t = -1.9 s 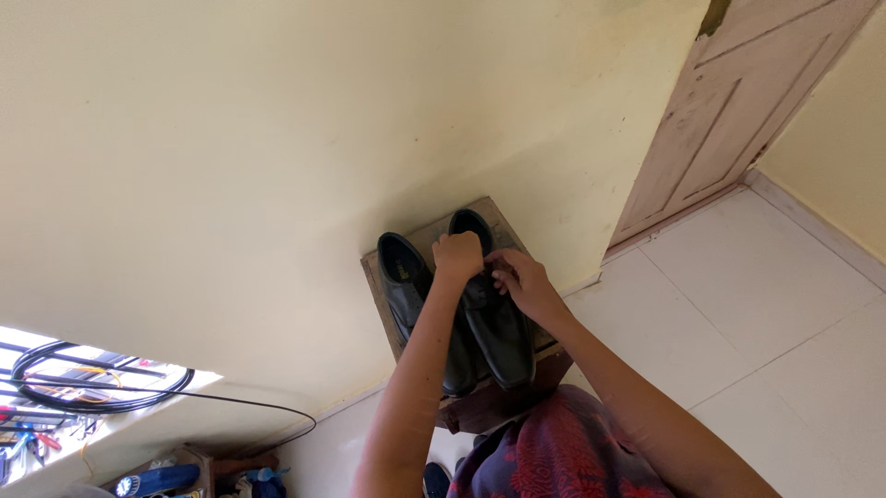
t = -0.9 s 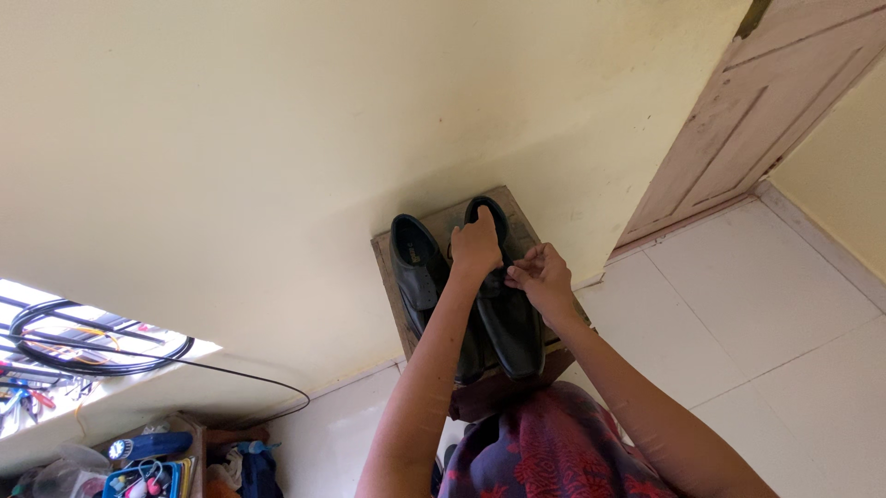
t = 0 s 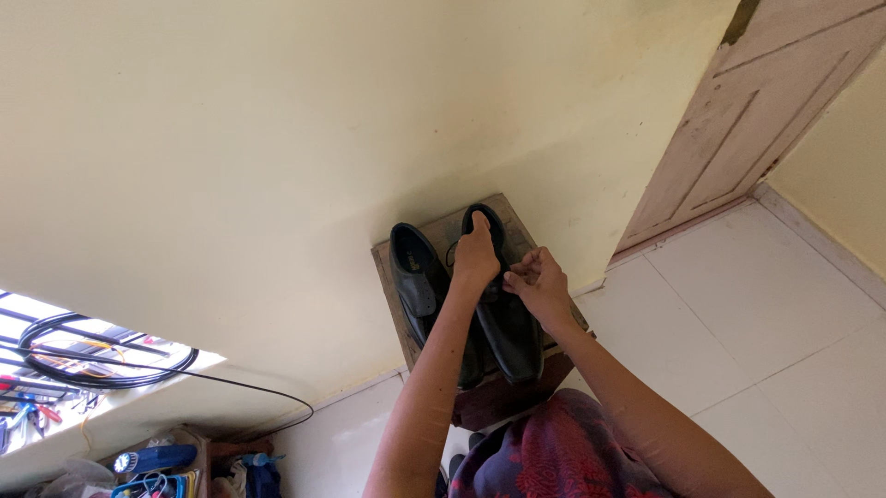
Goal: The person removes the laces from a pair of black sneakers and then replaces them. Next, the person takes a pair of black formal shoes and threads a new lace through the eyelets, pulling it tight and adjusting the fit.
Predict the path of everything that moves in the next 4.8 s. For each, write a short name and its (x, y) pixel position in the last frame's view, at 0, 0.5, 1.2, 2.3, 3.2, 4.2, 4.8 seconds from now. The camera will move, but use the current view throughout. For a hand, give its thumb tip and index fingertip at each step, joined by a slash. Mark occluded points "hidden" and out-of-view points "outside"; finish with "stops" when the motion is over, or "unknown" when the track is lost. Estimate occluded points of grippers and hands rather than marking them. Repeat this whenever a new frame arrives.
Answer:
black shoelace: (500, 281) (507, 276) (521, 257) (499, 268) (491, 265) (491, 280) (481, 295)
left hand: (489, 255)/(482, 228) (501, 270)/(481, 234) (506, 272)/(477, 270) (450, 275)/(456, 276) (479, 285)/(478, 267) (474, 281)/(472, 273) (458, 287)/(438, 275)
right hand: (508, 273)/(520, 266) (509, 271)/(508, 269) (611, 222)/(632, 198) (552, 208)/(541, 215) (490, 186)/(483, 180) (491, 273)/(499, 269) (483, 300)/(478, 259)

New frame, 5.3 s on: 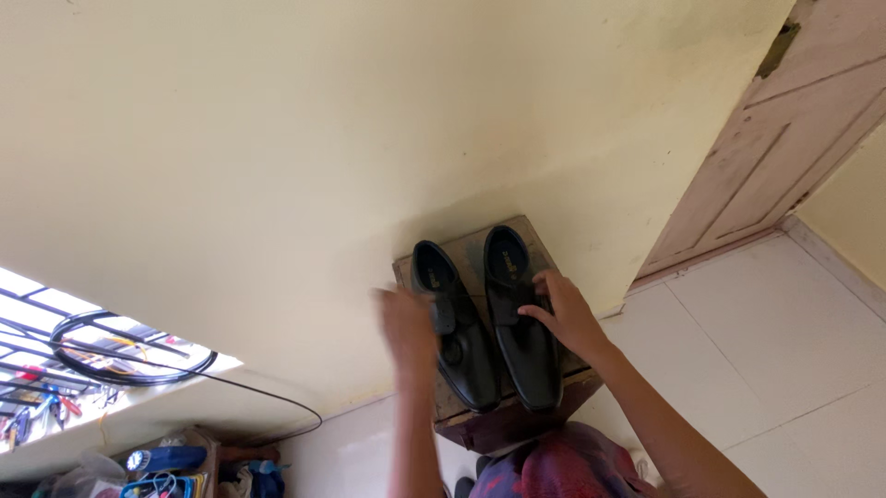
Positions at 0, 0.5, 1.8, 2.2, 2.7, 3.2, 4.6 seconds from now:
black shoelace: (507, 295) (518, 295) (525, 277) (520, 278) (514, 284) (514, 285) (516, 294)
left hand: (428, 292)/(410, 295) (492, 279)/(503, 291) (524, 283)/(521, 294) (518, 281)/(527, 276) (505, 290)/(524, 262) (511, 287)/(516, 261) (492, 295)/(479, 281)
right hand: (521, 305)/(537, 281) (536, 286)/(536, 295) (530, 273)/(525, 273) (548, 268)/(546, 276) (540, 275)/(532, 273) (518, 284)/(517, 275) (569, 262)/(566, 282)

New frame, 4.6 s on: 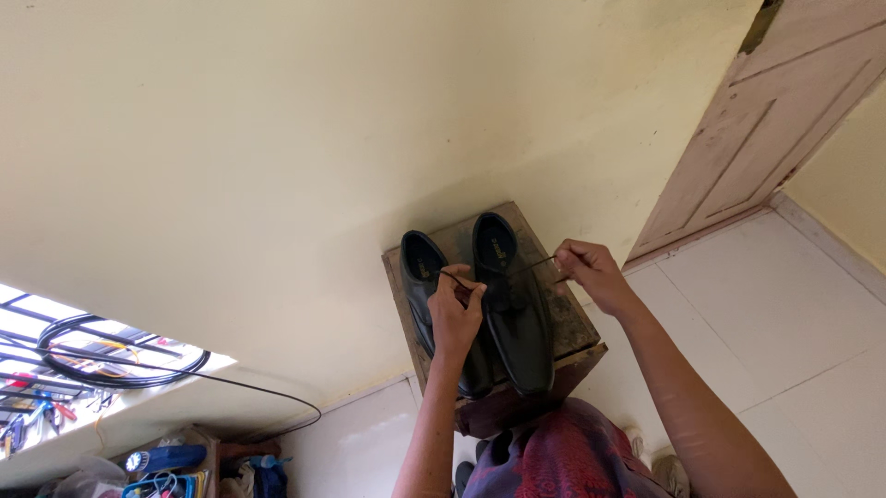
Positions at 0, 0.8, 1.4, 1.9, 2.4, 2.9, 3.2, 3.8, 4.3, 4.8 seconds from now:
left hand: (479, 284)/(466, 271) (497, 289)/(493, 281) (491, 289)/(487, 287) (484, 292)/(481, 286) (471, 294)/(476, 295) (479, 279)/(481, 282) (484, 254)/(491, 268) (507, 265)/(503, 273) (489, 263)/(501, 261) (502, 286)/(510, 277)
right hand: (556, 248)/(553, 268) (516, 283)/(517, 276) (521, 278)/(519, 276) (523, 276)/(521, 274) (519, 280)/(521, 279) (524, 278)/(530, 276) (531, 268)/(538, 272) (504, 255)/(502, 259) (511, 276)/(506, 269) (514, 274)/(512, 271)

